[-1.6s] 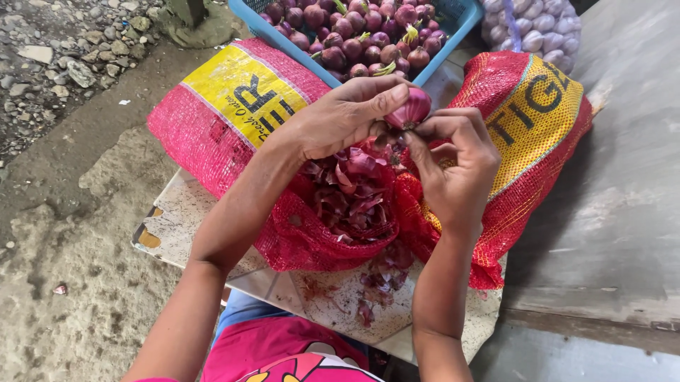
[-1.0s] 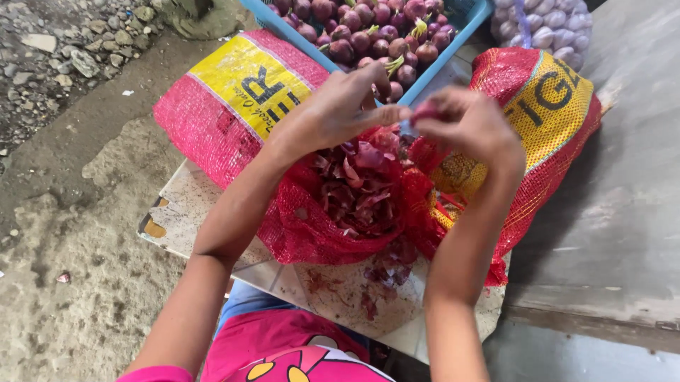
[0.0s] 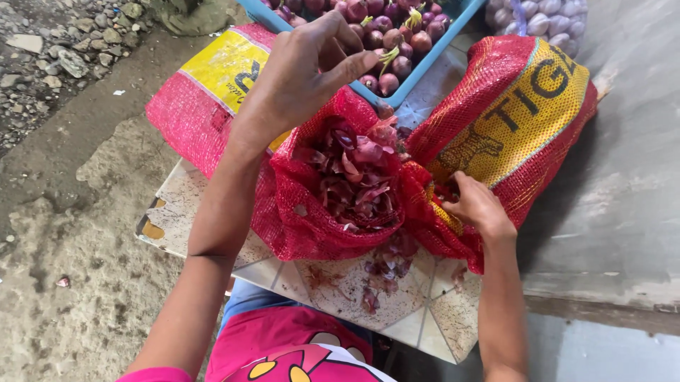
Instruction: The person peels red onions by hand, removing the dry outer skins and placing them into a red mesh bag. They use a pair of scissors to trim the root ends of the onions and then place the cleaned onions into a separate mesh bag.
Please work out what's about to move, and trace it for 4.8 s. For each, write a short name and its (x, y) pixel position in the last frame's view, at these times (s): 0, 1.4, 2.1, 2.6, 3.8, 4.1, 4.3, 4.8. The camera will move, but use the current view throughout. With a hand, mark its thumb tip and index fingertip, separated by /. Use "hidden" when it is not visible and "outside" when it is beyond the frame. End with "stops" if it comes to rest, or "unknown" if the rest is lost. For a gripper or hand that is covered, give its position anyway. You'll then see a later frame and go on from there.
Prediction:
red mesh sack with yellow TIGER label: (497, 133) (505, 134) (510, 126) (507, 126) (519, 136) (518, 138) (517, 135) (506, 133)
red-handled scissors: (444, 193) (415, 264) (429, 275) stops
handful of small red onions: hidden hidden hidden hidden (525, 236) (484, 175) (465, 181) (462, 168)
left hand: (378, 60)/(354, 59) (444, 159)/(444, 147) (450, 152)/(456, 143) (446, 150)/(449, 138) (438, 157)/(440, 151) (424, 210)/(431, 210) (409, 193)/(414, 195) (412, 182)/(427, 177)
right hand: (441, 208)/(453, 179) (417, 211)/(426, 192) (433, 203)/(441, 186) (422, 167)/(429, 150) (466, 255)/(469, 205) (446, 191)/(458, 156) (441, 185)/(446, 157) (449, 217)/(448, 220)

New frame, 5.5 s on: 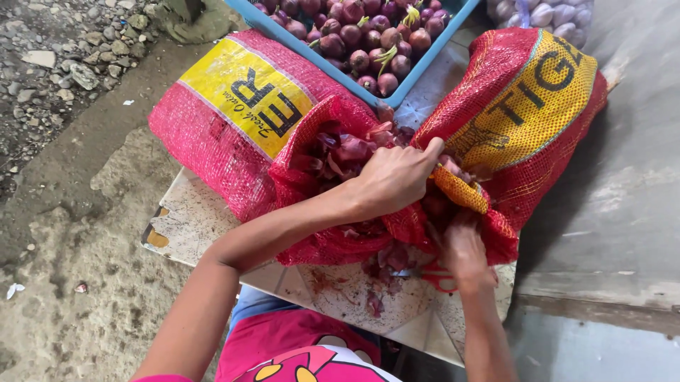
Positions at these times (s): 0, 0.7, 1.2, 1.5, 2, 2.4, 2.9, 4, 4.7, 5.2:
red-handled scissors: (428, 274) (428, 274) (428, 274) (428, 274) (428, 274) (428, 274) (428, 274) (469, 258) (561, 166) (535, 137)
handful of unpeeled red onions: hidden hidden hidden hidden hidden (444, 235) (497, 170) (469, 185) stops
left hand: (416, 171)/(427, 162) (407, 177)/(417, 162) (404, 180)/(418, 164) (410, 189)/(425, 174) (407, 181)/(425, 178) (405, 182)/(428, 180) (423, 208)/(428, 201) (450, 257)/(444, 255) (432, 193)/(442, 199) (444, 171)/(455, 163)
right hand: (448, 240)/(450, 245) (459, 219)/(461, 218) (445, 234)/(447, 237) (452, 240)/(451, 245) (435, 238)/(437, 236) (431, 247)/(441, 220) (478, 176)/(500, 155) (499, 243)/(489, 227) (555, 189)/(567, 189) (558, 154)/(539, 150)

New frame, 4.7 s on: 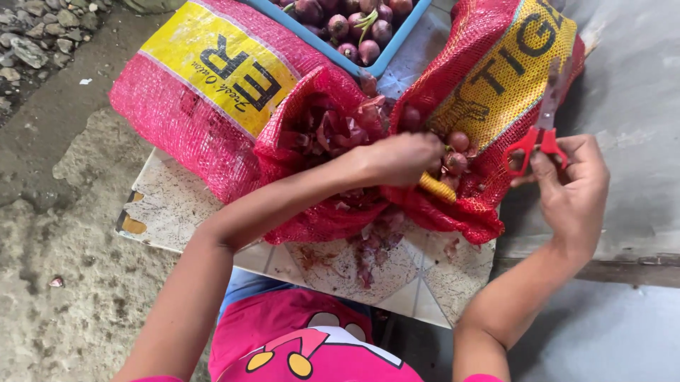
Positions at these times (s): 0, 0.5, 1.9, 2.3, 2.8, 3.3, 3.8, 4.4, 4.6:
red-handled scissors: (544, 125) (518, 97) (403, 170) (401, 170) (384, 179) (373, 162) (383, 161) stops
red onion with dry pinkish skin: (410, 117) hidden (381, 142) (377, 146) (353, 156) (338, 151) (335, 143) (354, 150) (350, 149)
left hand: (417, 161)/(426, 167) (427, 139)/(437, 130) (385, 123)/(389, 119) (381, 129)/(386, 113) (344, 183)/(378, 159) (332, 182)/(357, 142) (332, 176)/(354, 130) (345, 170)/(377, 145) (341, 171)/(365, 150)
right hand: (537, 149)/(548, 149) (539, 114)/(521, 111) (379, 187)/(433, 148) (383, 188)/(421, 160) (355, 210)/(401, 155) (370, 169)/(400, 124) (366, 170)/(399, 128) (357, 178)/(422, 125) (364, 167)/(419, 127)

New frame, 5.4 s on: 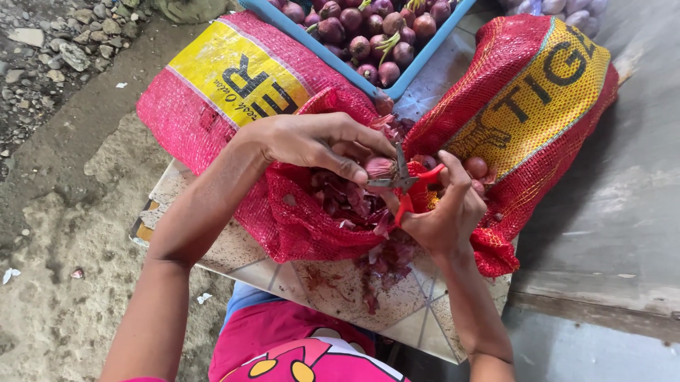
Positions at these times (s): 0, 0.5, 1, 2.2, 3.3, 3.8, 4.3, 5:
red-handled scissors: (408, 184) (422, 178) (414, 187) (423, 180) (425, 183) (427, 184) (433, 183) (433, 182)
red onion with dry pinkish skin: (380, 171) (373, 166) (375, 167) (381, 148) (389, 155) (394, 149) stops
left hand: (369, 177)/(404, 161) (364, 180)/(403, 157) (363, 187)/(397, 166) (377, 177)/(403, 132) (390, 184)/(413, 144) (390, 178)/(415, 129) (395, 181)/(416, 138) (396, 179)/(414, 129)
right hand: (401, 188)/(442, 150) (408, 180)/(437, 160) (387, 183)/(438, 155) (412, 180)/(440, 156) (420, 178)/(444, 159) (404, 183)/(445, 162) (435, 175)/(445, 166) (433, 178)/(440, 170)

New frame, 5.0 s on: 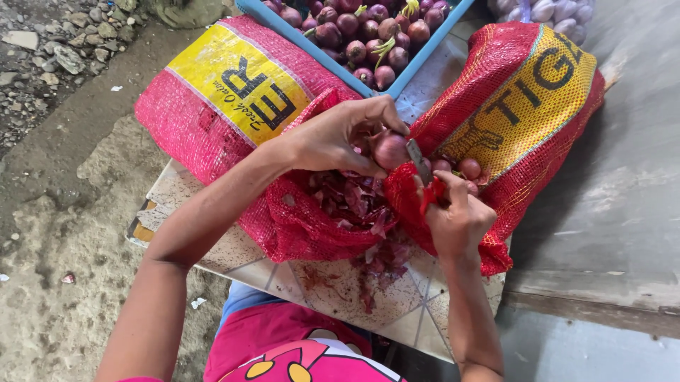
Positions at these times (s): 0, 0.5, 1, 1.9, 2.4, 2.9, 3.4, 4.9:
left hand: (391, 180)/(408, 131) (380, 169)/(405, 135) (386, 148)/(400, 137) (389, 163)/(393, 134) (391, 173)/(416, 124) (401, 183)/(419, 130) (401, 184)/(411, 139) (390, 172)/(406, 131)
right hand: (427, 180)/(434, 172) (459, 202)/(461, 180) (405, 178)/(422, 163) (413, 161)/(412, 164) (417, 162)/(425, 151) (418, 149)/(422, 145) (423, 151)/(423, 156) (404, 156)/(413, 151)

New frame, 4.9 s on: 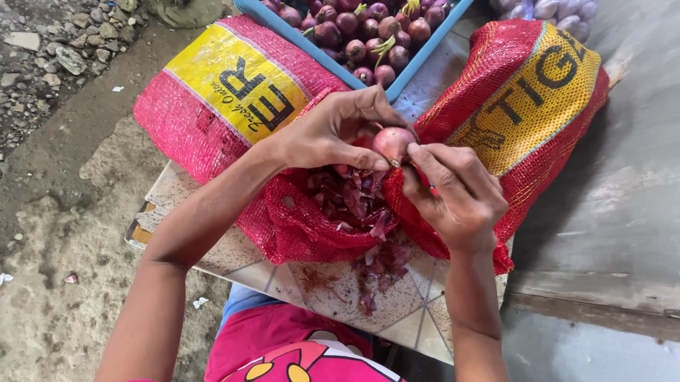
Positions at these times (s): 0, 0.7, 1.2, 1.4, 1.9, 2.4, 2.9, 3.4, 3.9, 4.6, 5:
red onion with dry pinkish skin: (394, 145) (395, 146) (382, 135) (382, 129) (394, 148) (392, 146) (385, 144) (389, 121) (396, 140) (391, 147) (391, 127)
left hand: (387, 171)/(404, 129) (389, 170)/(403, 129) (366, 143)/(402, 109) (365, 138)/(405, 103) (388, 156)/(419, 134) (387, 150)/(413, 140) (376, 143)/(403, 132) (368, 133)/(388, 101) (381, 150)/(398, 118) (374, 148)/(409, 130) (375, 133)/(403, 103)
right hand: (401, 155)/(410, 150) (411, 151)/(415, 151) (429, 140)/(428, 138) (400, 160)/(396, 148) (396, 169)/(395, 165) (401, 162)/(406, 153) (446, 140)/(445, 140) (417, 147)/(426, 139) (407, 152)/(418, 132) (442, 125)/(433, 121) (399, 158)/(427, 134)

